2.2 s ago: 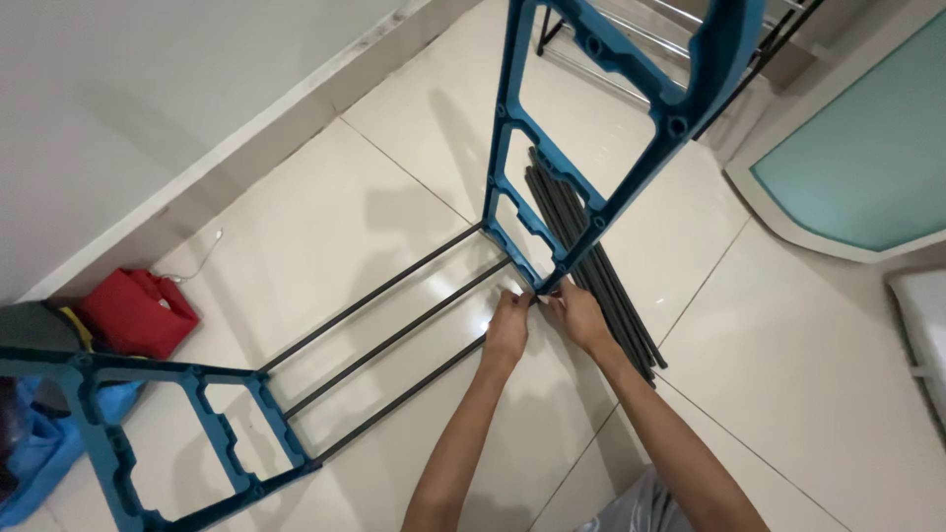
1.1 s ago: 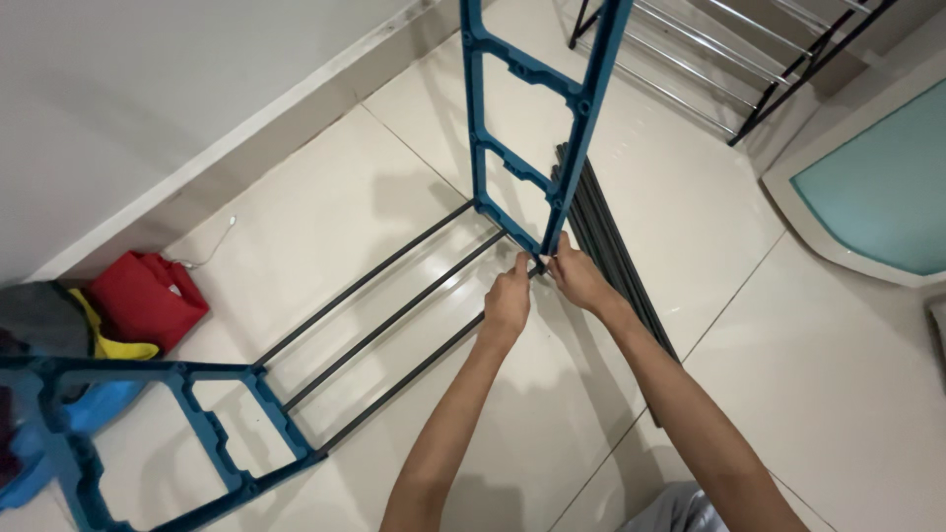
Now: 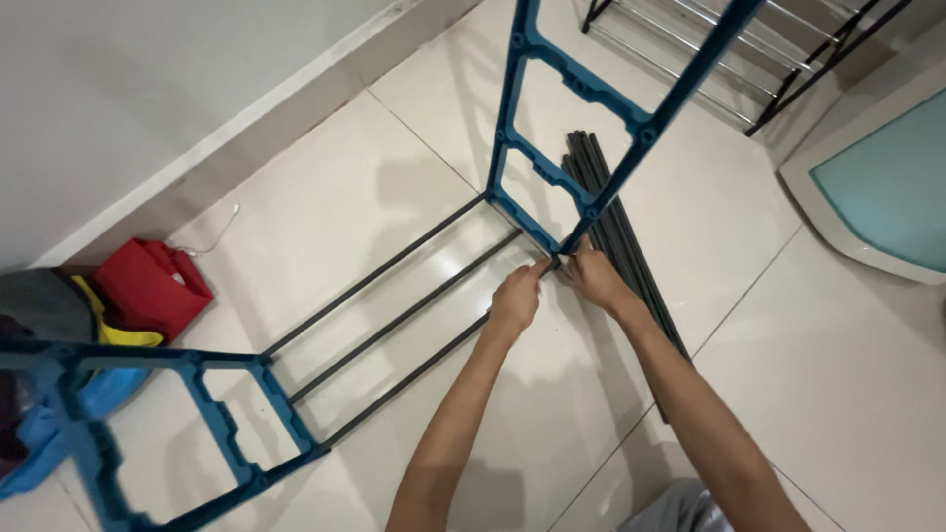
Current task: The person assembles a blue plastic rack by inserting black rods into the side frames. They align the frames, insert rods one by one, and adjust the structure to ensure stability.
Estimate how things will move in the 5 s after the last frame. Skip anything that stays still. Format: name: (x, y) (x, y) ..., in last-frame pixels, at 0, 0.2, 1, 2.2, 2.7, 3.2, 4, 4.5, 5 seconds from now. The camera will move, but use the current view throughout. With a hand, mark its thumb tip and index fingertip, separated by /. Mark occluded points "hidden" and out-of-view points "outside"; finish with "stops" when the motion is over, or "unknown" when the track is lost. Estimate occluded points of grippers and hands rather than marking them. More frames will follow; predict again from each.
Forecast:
blue plastic side frame: (585, 86) (587, 96) (580, 105) (568, 122) (583, 112) (580, 121) (585, 120) stops
black rod: (439, 355) (438, 356) (437, 358) (436, 360) (436, 358) (438, 367) (431, 373) stops
left hand: (529, 285)/(548, 259) (524, 287)/(543, 264) (534, 284)/(541, 268) (529, 285)/(543, 265) (532, 278)/(529, 280) (507, 255)/(511, 241) (513, 253)/(518, 236) stops
right hand: (563, 261)/(571, 229) (561, 260)/(563, 243) (563, 254)/(557, 253) (555, 258)/(552, 254) (558, 262)/(567, 261) (529, 277)/(531, 244) (532, 273)/(536, 240) stops

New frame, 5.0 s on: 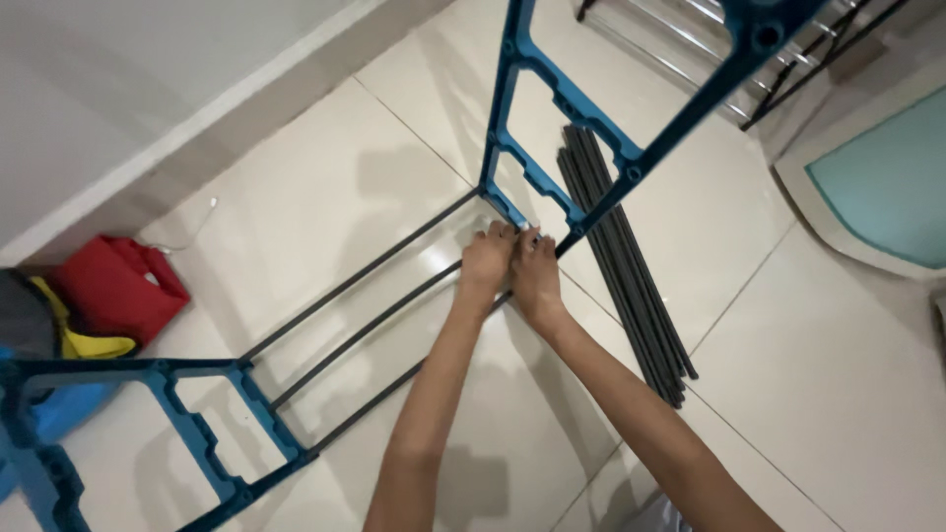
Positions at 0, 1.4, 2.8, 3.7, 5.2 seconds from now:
blue plastic side frame: (56, 470) (58, 482) (64, 481) (46, 506) (69, 417)
black rod: (415, 369) (413, 373) (418, 370) (410, 389) (424, 353)
left hand: (505, 242)/(507, 234) (491, 240)/(497, 229) (494, 258)/(501, 229) (490, 241)/(484, 245) (526, 288)/(529, 286)
right hand: (524, 262)/(526, 237) (524, 258)/(526, 230) (525, 257)/(527, 232) (517, 233)/(521, 218) (564, 272)/(564, 261)

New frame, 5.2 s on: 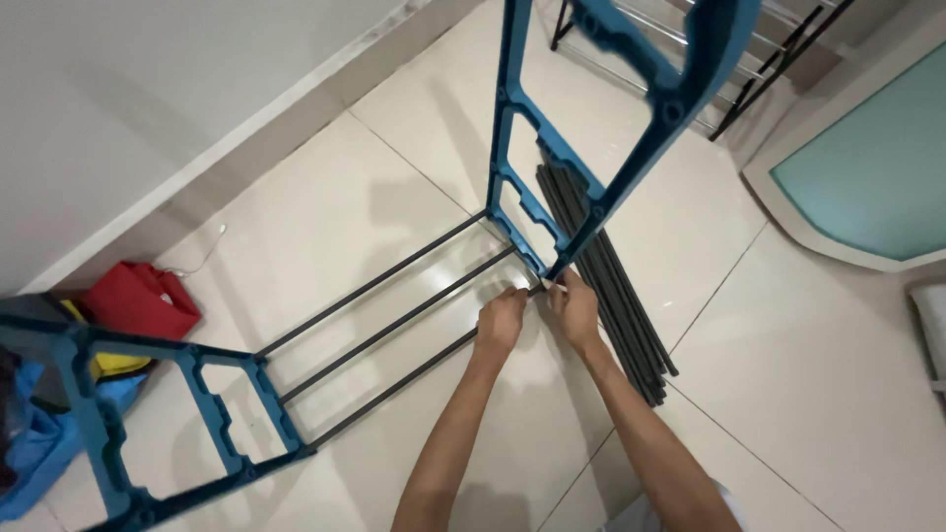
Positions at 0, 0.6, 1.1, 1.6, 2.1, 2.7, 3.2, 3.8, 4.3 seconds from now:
blue plastic side frame: (557, 146) (585, 147) (602, 151) (611, 155) (624, 169) (625, 173) (618, 166) (662, 203) (714, 298)
blue plastic side frame: (103, 429) (120, 388) (148, 367) (135, 392) (114, 405) (127, 397) (161, 368) (191, 308) (209, 260)
black rod: (427, 365) (433, 362) (447, 354) (447, 355) (446, 363) (442, 363) (439, 366) (443, 376) (438, 391)
black rod: (399, 324) (408, 315) (412, 315) (404, 319) (405, 325) (404, 325) (416, 321) (432, 326) (442, 337)
black rod: (372, 284) (386, 274) (391, 271) (390, 273) (390, 277) (392, 277) (394, 279) (420, 280) (444, 290)
left hand: (522, 300)/(524, 298) (529, 305)/(531, 302) (467, 258)/(468, 247) (459, 242)/(460, 228) (463, 242)/(470, 233) (474, 253)/(473, 231) (436, 349)/(425, 318) (409, 357)/(406, 328) (398, 354)/(399, 329)
right hand: (556, 284)/(555, 274) (568, 288)/(569, 276) (523, 291)/(527, 291) (520, 232)/(532, 210) (526, 236)/(525, 214) (504, 262)/(518, 230) (453, 349)/(451, 297) (474, 348)/(475, 310) (475, 344)/(485, 335)

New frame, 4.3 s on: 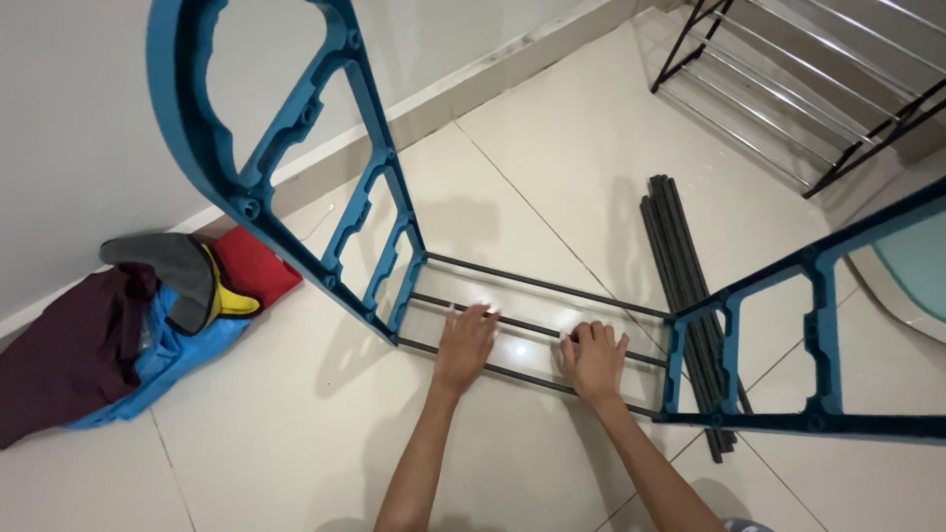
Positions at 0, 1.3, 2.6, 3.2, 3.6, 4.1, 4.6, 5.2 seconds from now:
blue plastic side frame: (822, 332) (756, 364) (841, 354) (824, 347) (836, 349) (835, 354) (782, 207) (757, 201)
blue plastic side frame: (350, 219) (367, 228) (363, 226) (371, 201) (395, 183) (411, 178) (346, 193) (332, 204)
black rod: (523, 377) (534, 383) (517, 380) (526, 376) (529, 373) (530, 366) (521, 331) (520, 330)
black rod: (535, 328) (547, 329) (541, 333) (535, 329) (547, 327) (546, 322) (522, 285) (518, 283)
black rod: (544, 285) (556, 288) (551, 289) (549, 286) (560, 287) (560, 281) (518, 244) (514, 242)
left hand: (492, 336)/(497, 314) (430, 272)/(419, 251) (436, 296)/(403, 282) (419, 339)/(416, 325) (409, 329)/(387, 299) (409, 320)/(397, 290) (392, 333)/(375, 317) (473, 333)/(471, 330)
right hand: (565, 340)/(575, 334) (467, 264)/(469, 267) (457, 306)/(458, 310) (452, 337)/(453, 320) (458, 348)/(450, 331) (453, 333)/(450, 324) (448, 334)/(440, 324) (574, 354)/(585, 321)

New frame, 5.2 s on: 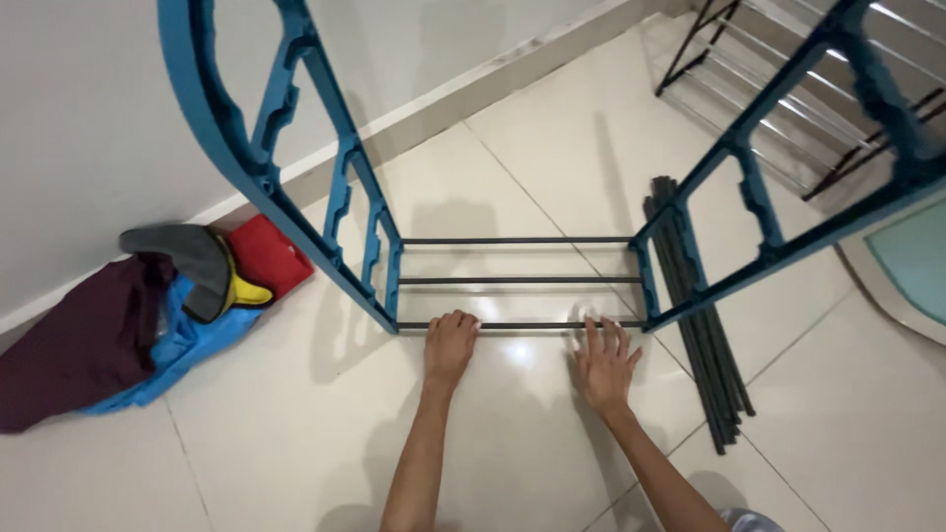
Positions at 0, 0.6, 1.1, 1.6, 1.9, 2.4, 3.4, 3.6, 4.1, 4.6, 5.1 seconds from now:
blue plastic side frame: (757, 199) (700, 164) (721, 153) (723, 143) (702, 144) (704, 146) (693, 155) (696, 158) (700, 160) (699, 168) (695, 171)
blue plastic side frame: (340, 199) (310, 300) (314, 305) (324, 317) (330, 350) (343, 357) (310, 375) (305, 368) (302, 354) (297, 361) (279, 373)
black rod: (522, 325) (515, 345) (518, 346) (519, 348) (522, 360) (526, 367) (543, 357) (543, 357) (547, 357) (537, 370) (528, 374)
black rod: (520, 279) (504, 301) (521, 292) (530, 287) (527, 297) (535, 302) (514, 307) (511, 307) (513, 301) (513, 308) (521, 304)
black rod: (517, 239) (487, 262) (502, 256) (507, 252) (500, 265) (506, 269) (487, 273) (486, 273) (489, 267) (488, 275) (484, 278)
left hand: (476, 328)/(474, 325) (464, 353)/(464, 358) (584, 319)/(583, 318) (605, 307)/(614, 291) (604, 311)/(611, 299) (617, 302)/(618, 298) (575, 284)/(575, 274) (574, 284)/(574, 277) (578, 285)/(576, 281) (581, 288)/(579, 285) (532, 265)/(534, 254)
right hand: (576, 350)/(586, 318) (577, 346)/(581, 312) (655, 296)/(668, 280) (654, 276)/(651, 273) (651, 273)/(645, 269) (650, 273)/(648, 273) (613, 274)/(618, 251) (614, 274)/(616, 257) (617, 277)/(616, 257) (616, 285)/(617, 267) (588, 266)/(596, 236)

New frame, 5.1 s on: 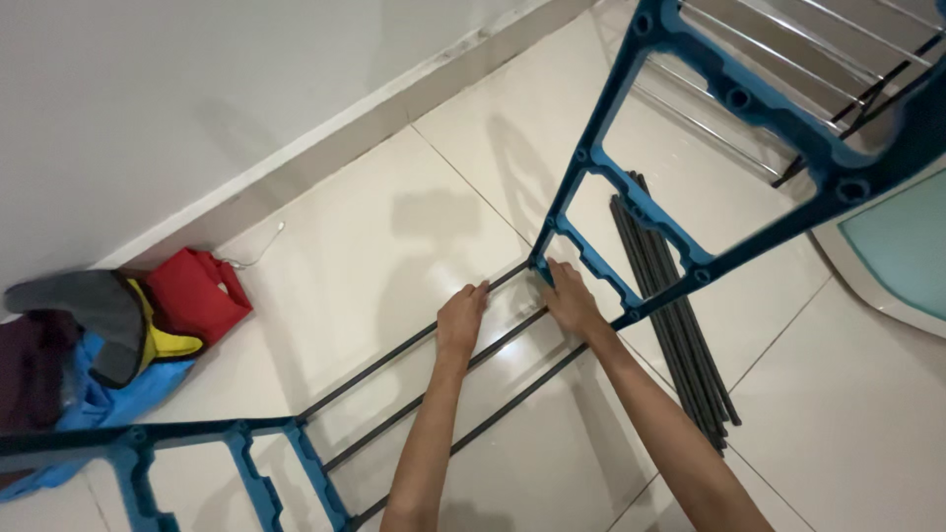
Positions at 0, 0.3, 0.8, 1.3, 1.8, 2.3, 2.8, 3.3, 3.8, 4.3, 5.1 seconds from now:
blue plastic side frame: (645, 207) (645, 214) (681, 237) (709, 243) (700, 267) (683, 235) (659, 206) (717, 190) stops
blue plastic side frame: (151, 517) (152, 500) (184, 437) (206, 411) (197, 365) (203, 389) (180, 367) (220, 375) (220, 375) hidden hidden
black rod: (485, 423) (482, 424) (478, 420) (483, 397) (473, 375) (480, 371) (466, 359) stops
black rod: (460, 371) (427, 393) (443, 373) (463, 359) (455, 347) (455, 342) (445, 330) stops
black rod: (417, 340) (417, 335) (436, 321) (443, 319) (440, 312) (432, 311) (426, 299) stops
left hand: (483, 298)/(484, 284) (485, 292)/(489, 286) (513, 301)/(514, 277) (472, 427)/(457, 355) (446, 410)/(431, 352) (447, 412)/(424, 354) (441, 396)/(415, 345) (581, 383)/(593, 348) (683, 369)/(703, 336) (676, 348)/(689, 316) (698, 340)/(692, 332)
right hand: (544, 292)/(551, 256) (543, 295)/(554, 260) (539, 324)/(558, 283) (521, 399)/(521, 329) (520, 393)/(514, 330) (569, 361)/(571, 342) (567, 350)/(568, 328) (651, 361)/(656, 339) (729, 366)/(742, 344) (695, 357)/(720, 325) (713, 344)/(720, 352)

